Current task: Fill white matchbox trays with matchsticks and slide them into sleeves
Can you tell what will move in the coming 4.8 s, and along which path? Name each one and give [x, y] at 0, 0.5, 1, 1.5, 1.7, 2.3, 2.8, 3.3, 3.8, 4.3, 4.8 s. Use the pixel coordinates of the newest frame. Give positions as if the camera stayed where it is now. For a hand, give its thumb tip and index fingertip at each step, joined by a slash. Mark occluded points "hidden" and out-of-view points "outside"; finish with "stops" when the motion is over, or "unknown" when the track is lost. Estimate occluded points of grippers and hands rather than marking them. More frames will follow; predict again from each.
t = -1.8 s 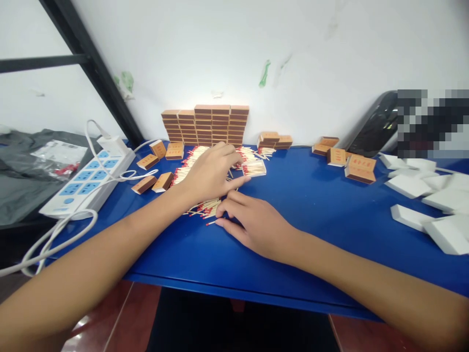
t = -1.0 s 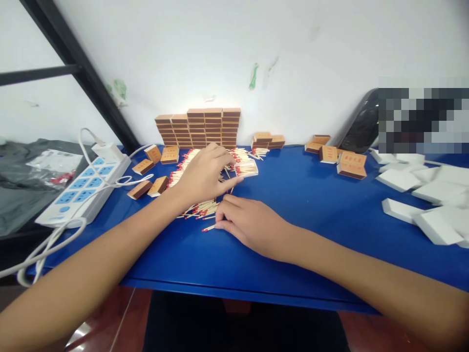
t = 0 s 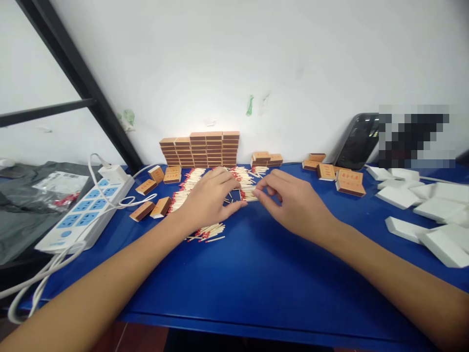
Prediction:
white matchbox tray with matches: [249, 195] [249, 203] [251, 204] [252, 205] [252, 206] [242, 184] [240, 183] [251, 201] [242, 183] [243, 187] [250, 201]
red-tipped matchstick: hidden [235, 205] [235, 205] [235, 205] [235, 205] [235, 205] [237, 212] [249, 194] hidden hidden hidden
red-tipped matchstick: hidden hidden hidden hidden hidden hidden hidden hidden hidden [231, 226] [251, 194]
left hand: [247, 204]/[238, 194] [246, 211]/[241, 200] [246, 213]/[240, 203] [246, 213]/[240, 205] [246, 213]/[240, 205] [238, 192]/[227, 187] [233, 184]/[223, 179] [247, 209]/[239, 199] [234, 187]/[225, 181] [238, 194]/[229, 190] [246, 208]/[240, 199]
right hand: [258, 190]/[260, 195] [252, 205]/[255, 209] [255, 203]/[255, 207] [257, 202]/[255, 205] [257, 202]/[257, 205] [241, 215]/[234, 215] [240, 209]/[241, 210] [255, 195]/[258, 196] [226, 236]/[224, 231] [238, 220]/[244, 227] [258, 194]/[261, 198]

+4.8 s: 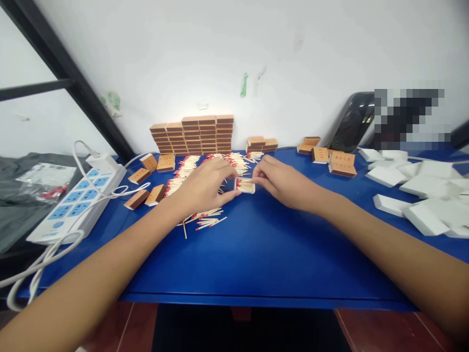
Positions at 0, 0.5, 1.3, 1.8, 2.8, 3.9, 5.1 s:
white matchbox tray with matches: [245, 186] [239, 169] [239, 170] [239, 173] [245, 184] [240, 192] [239, 192]
red-tipped matchstick: hidden hidden [203, 232] [221, 217] hidden hidden hidden
left hand: [241, 193]/[235, 184] [232, 176]/[223, 171] [236, 179]/[225, 174] [236, 180]/[226, 175] [244, 193]/[234, 186] [240, 199]/[231, 192] [240, 198]/[232, 192]
right hand: [253, 179]/[256, 182] [228, 215]/[226, 209] [211, 225]/[215, 228] [228, 210]/[232, 215] [252, 185]/[252, 188] [247, 191]/[249, 197] [242, 191]/[249, 197]

